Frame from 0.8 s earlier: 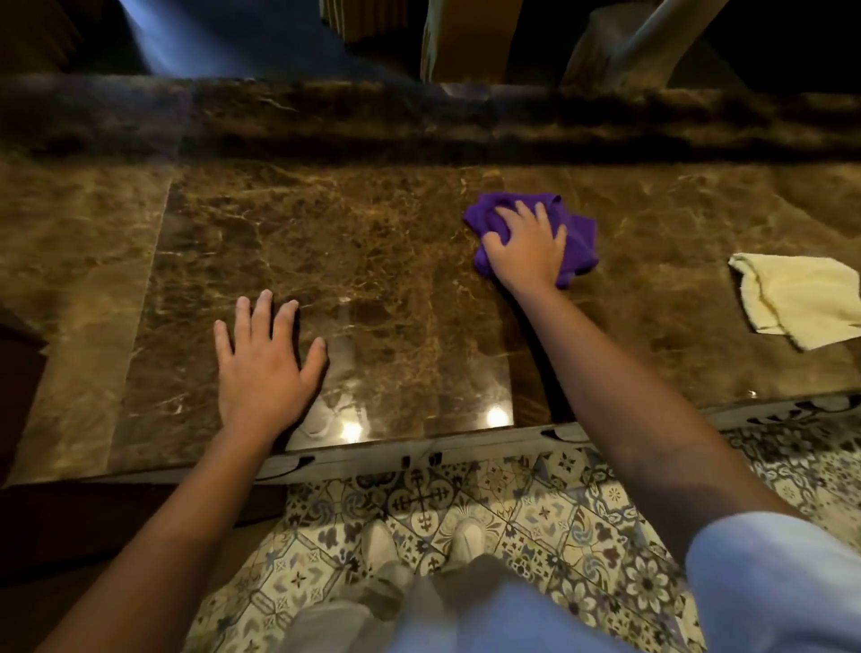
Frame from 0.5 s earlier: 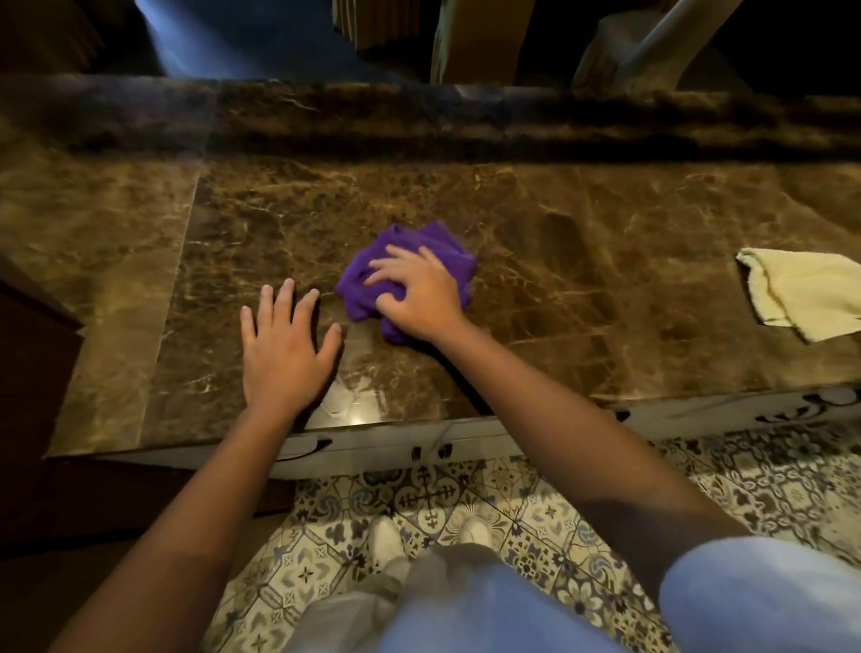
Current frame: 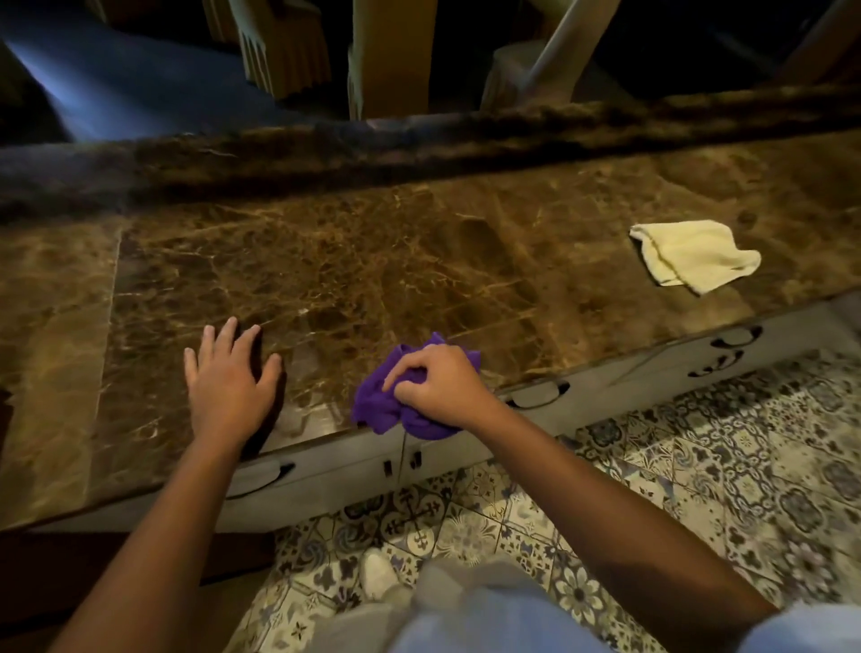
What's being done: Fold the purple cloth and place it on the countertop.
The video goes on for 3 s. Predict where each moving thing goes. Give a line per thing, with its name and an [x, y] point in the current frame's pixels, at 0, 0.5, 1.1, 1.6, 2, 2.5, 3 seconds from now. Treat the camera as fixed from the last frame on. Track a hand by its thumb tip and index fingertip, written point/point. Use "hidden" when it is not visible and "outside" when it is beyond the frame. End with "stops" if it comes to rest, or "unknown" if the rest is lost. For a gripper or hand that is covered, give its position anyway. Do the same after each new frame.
purple cloth: [414, 390] [589, 407] outside outside outside outside [794, 234]
left hand: [274, 356]/[256, 332] [538, 382]/[548, 378] outside outside outside [855, 225]/outside [785, 212]/[759, 224]
right hand: [397, 387]/[385, 388] [633, 338]/[584, 358] outside outside outside outside [810, 208]/[794, 225]

